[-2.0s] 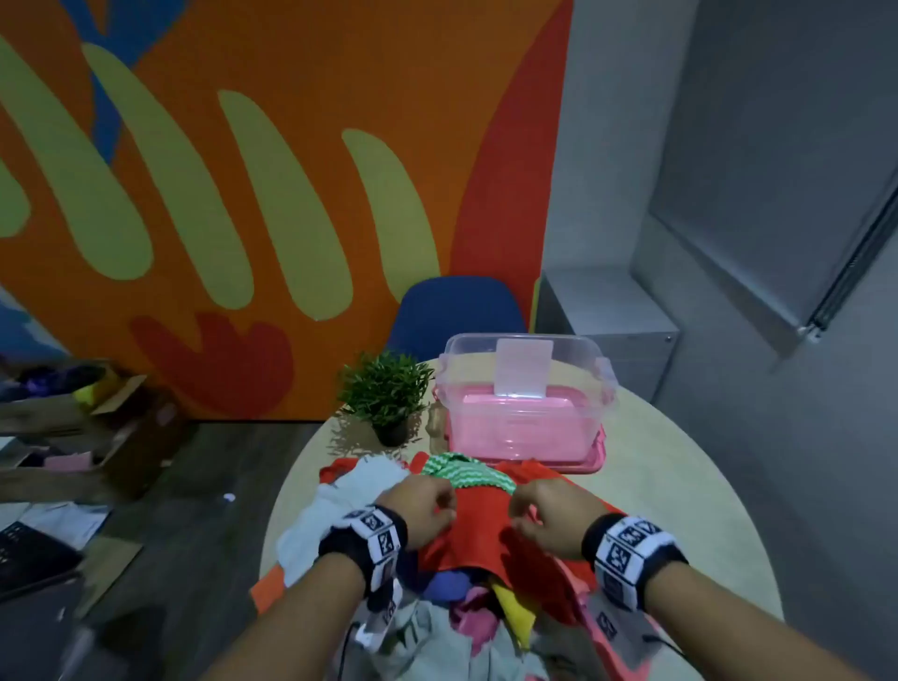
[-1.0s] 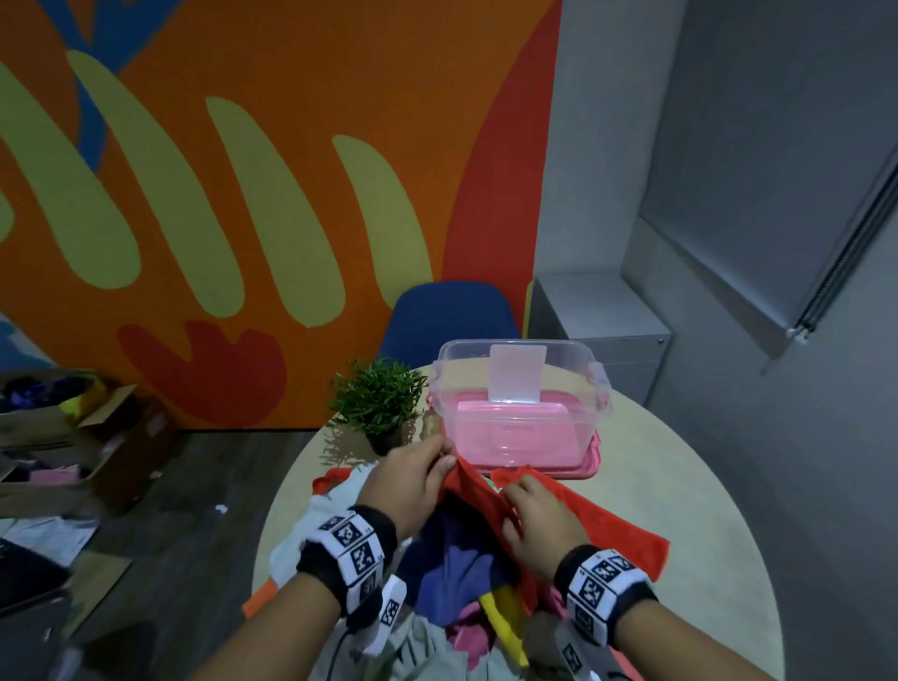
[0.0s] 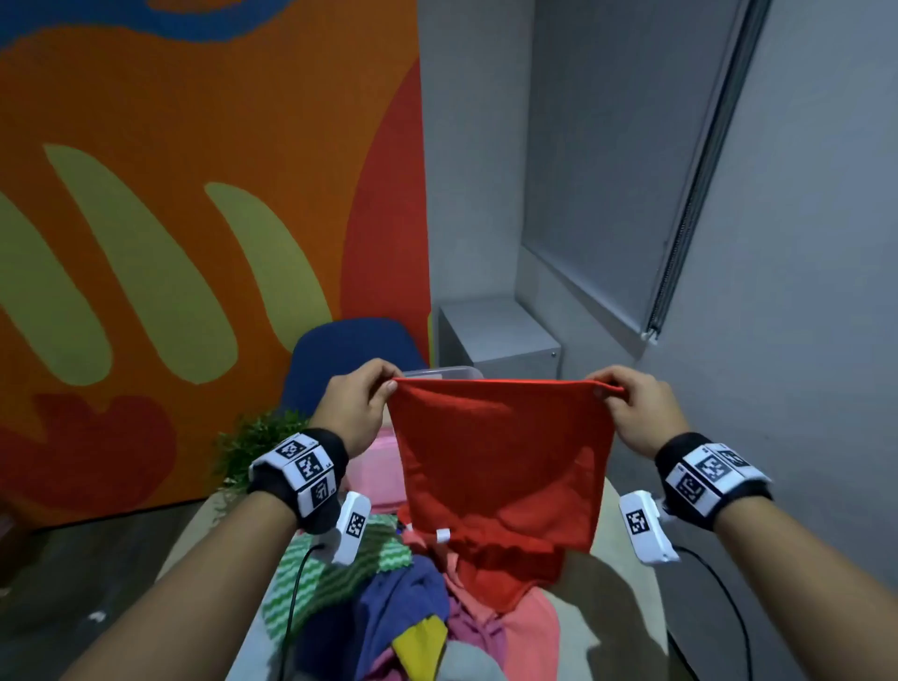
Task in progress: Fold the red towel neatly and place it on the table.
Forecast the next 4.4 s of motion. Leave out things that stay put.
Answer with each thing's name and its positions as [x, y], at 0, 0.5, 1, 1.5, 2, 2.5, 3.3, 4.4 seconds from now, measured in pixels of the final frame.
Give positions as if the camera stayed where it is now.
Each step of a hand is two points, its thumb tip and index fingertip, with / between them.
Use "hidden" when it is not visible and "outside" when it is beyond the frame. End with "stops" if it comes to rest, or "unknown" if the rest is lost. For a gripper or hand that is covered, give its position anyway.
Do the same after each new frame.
red towel: [502, 461] [579, 498] [593, 592] [594, 627] [587, 645] [588, 645] [583, 636] [608, 608]
left hand: [393, 381]/[402, 385] [462, 452]/[474, 452] [489, 506]/[495, 502] [505, 654]/[517, 653] outside [516, 619]/[530, 618] [512, 630]/[493, 621] [561, 651]/[569, 604]
right hand: [601, 395]/[582, 390] [681, 467]/[669, 461] [673, 524]/[670, 514] [700, 642]/[691, 644] outside [673, 655]/[664, 613] [632, 629]/[603, 584] [623, 675]/[603, 678]

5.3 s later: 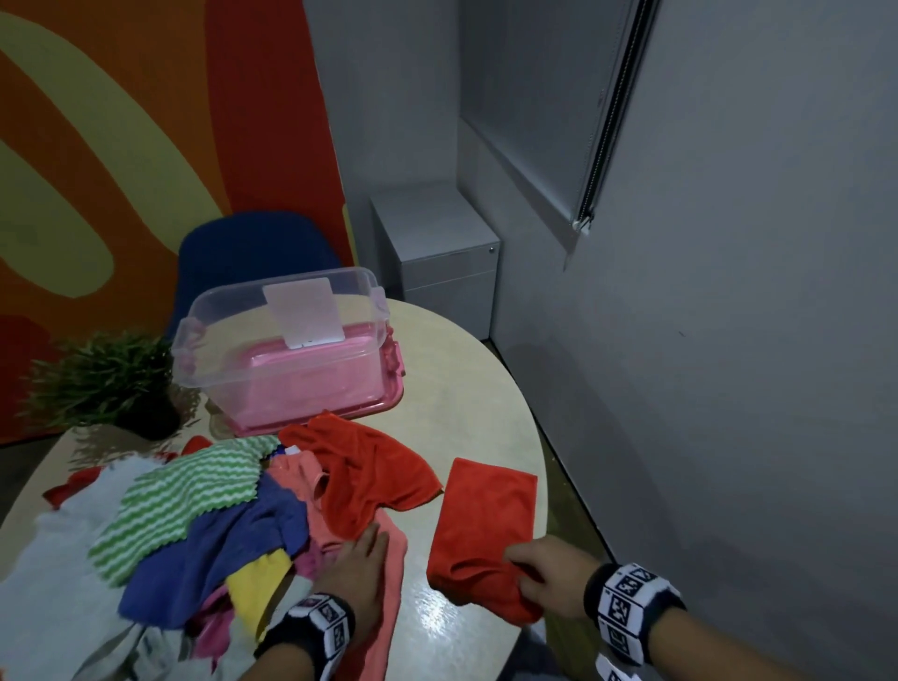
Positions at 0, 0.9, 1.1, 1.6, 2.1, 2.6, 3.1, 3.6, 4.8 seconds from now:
red towel: [484, 536] [474, 549] [473, 541] [469, 542] [475, 530] [479, 528] [474, 528] [475, 525] [474, 520]
left hand: [377, 588]/[390, 524] [430, 549]/[440, 523] [432, 535]/[436, 505] [443, 560]/[450, 505] [450, 573]/[441, 497] [447, 602]/[454, 559] [438, 555]/[445, 549] [433, 522]/[431, 519] [440, 529]/[434, 506]
right hand: [521, 580]/[514, 580] [518, 528]/[509, 496] [518, 514]/[510, 484] [495, 576]/[477, 512] [518, 558]/[493, 488] [529, 597]/[497, 532] [522, 552]/[502, 526] [513, 516]/[513, 510] [513, 495]/[510, 498]

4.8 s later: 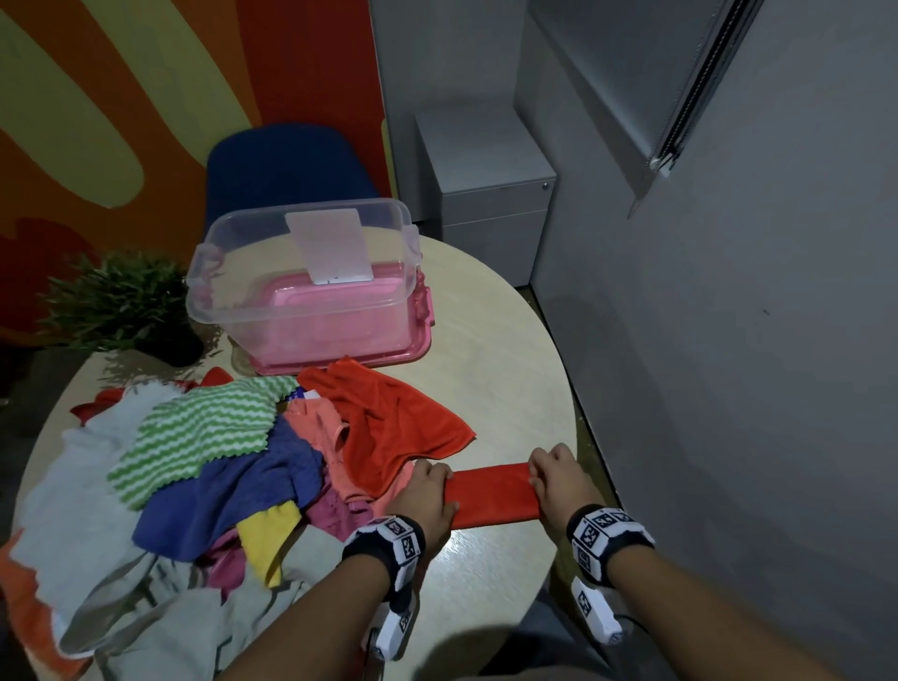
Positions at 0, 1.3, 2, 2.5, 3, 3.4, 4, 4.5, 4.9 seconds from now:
red towel: [492, 496] [512, 479] [485, 370] stops
red towel: [389, 423] [389, 423] [389, 423] [389, 423] [400, 441] [423, 479] [447, 414] [454, 379] [452, 438]
left hand: [455, 497]/[451, 471] [480, 498]/[494, 457] [460, 414]/[461, 379] [452, 399]/[454, 369] [393, 463]/[393, 416] [412, 479]/[406, 463] [381, 396]/[389, 385] [350, 363]/[334, 360] [307, 358]/[305, 348]
right hand: [538, 472]/[534, 475] [541, 490]/[525, 459] [528, 396]/[510, 359] [523, 396]/[510, 367] [480, 467]/[467, 451] [443, 463]/[430, 451] [487, 363]/[483, 342] [542, 331]/[543, 304] [594, 324]/[586, 332]

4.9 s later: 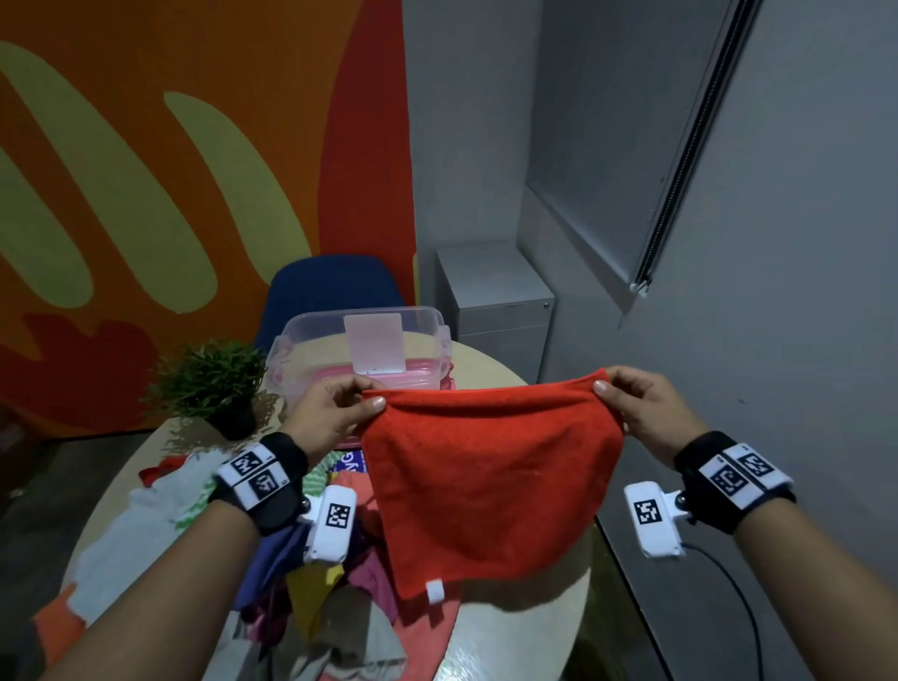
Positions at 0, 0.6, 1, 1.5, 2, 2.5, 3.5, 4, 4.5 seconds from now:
red towel: [487, 480] [486, 540] [482, 538] [505, 439] [507, 510] [492, 556] [493, 594] [496, 590] [503, 589]
left hand: [381, 406]/[383, 396] [399, 466]/[406, 458] [397, 470]/[401, 462] [396, 415]/[398, 406] [391, 406]/[393, 398] [409, 499]/[411, 493] [409, 641]/[415, 623] [398, 629]/[409, 604] [423, 628]/[415, 606]
right hand: [593, 384]/[587, 391] [577, 466]/[573, 470] [564, 454]/[558, 447] [608, 395]/[605, 393] [612, 408]/[612, 405] [580, 503]/[573, 505] [582, 635]/[594, 628] [596, 634]/[600, 615] [595, 597]/[594, 593]

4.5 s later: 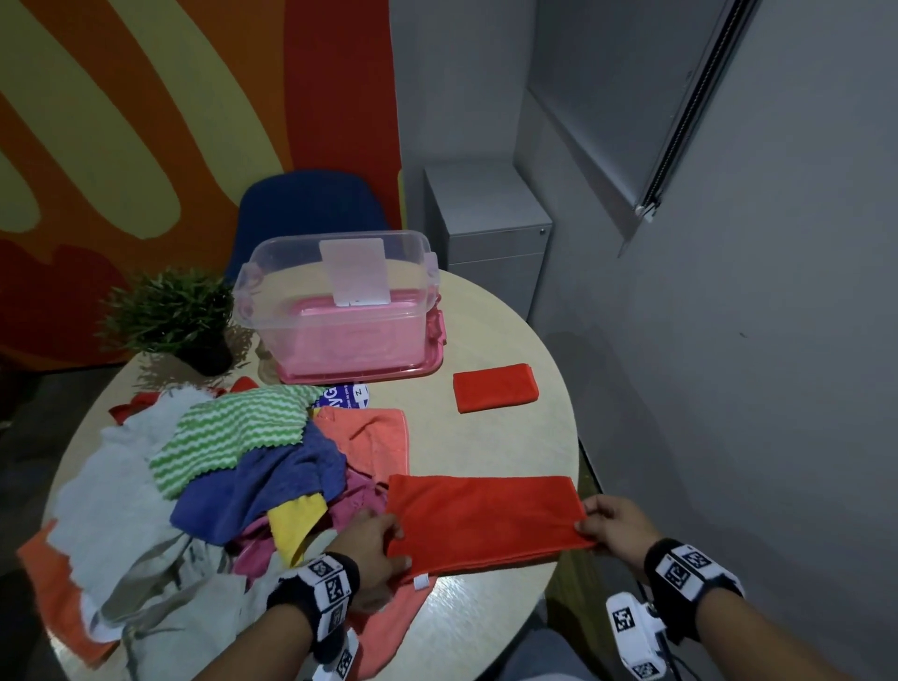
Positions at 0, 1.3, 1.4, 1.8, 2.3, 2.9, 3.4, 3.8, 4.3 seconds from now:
red towel: [488, 522] [492, 508] [495, 514] [496, 491] [493, 485] [492, 485] [494, 486] [500, 477] [497, 488]
left hand: [408, 558]/[400, 538] [463, 533]/[463, 534] [463, 539]/[459, 543] [458, 489]/[462, 443] [453, 471]/[464, 446] [477, 488]/[476, 450] [470, 509]/[469, 455] [480, 510]/[466, 451] [460, 530]/[449, 460]
right hand: [578, 527]/[578, 524] [532, 520]/[531, 517] [532, 524]/[531, 525] [538, 479]/[539, 465] [534, 463]/[532, 450] [500, 500]/[501, 453] [516, 510]/[509, 457] [526, 505]/[510, 446] [522, 516]/[505, 457]

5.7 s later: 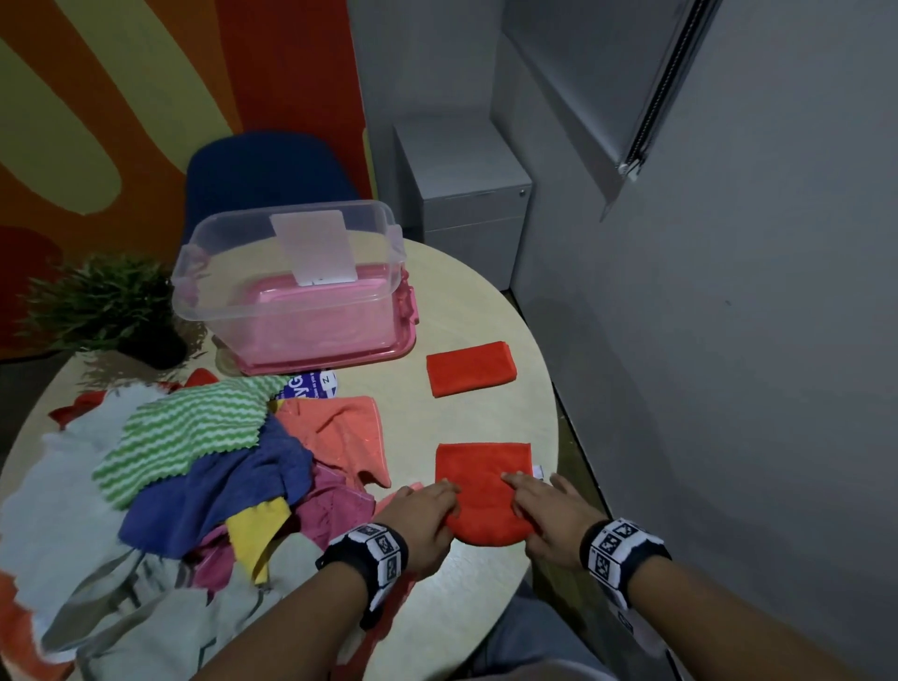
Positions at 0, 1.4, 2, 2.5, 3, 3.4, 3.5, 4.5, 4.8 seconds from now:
red towel: [484, 493] [487, 478] [493, 480] [488, 480] [484, 483] [488, 485] [488, 487] [470, 354] [470, 363]
left hand: [449, 526]/[458, 509] [445, 453]/[440, 452] [486, 490]/[492, 456] [474, 516]/[476, 464] [458, 479]/[454, 448] [458, 480]/[454, 466] [461, 478]/[458, 463] [433, 359]/[435, 350] [435, 371]/[433, 358]
right hand: [530, 535]/[519, 517] [521, 448]/[520, 445] [508, 486]/[490, 472] [528, 502]/[500, 473] [529, 512]/[504, 446] [523, 495]/[513, 468] [522, 499]/[514, 462] [503, 353]/[506, 344] [504, 362]/[505, 353]

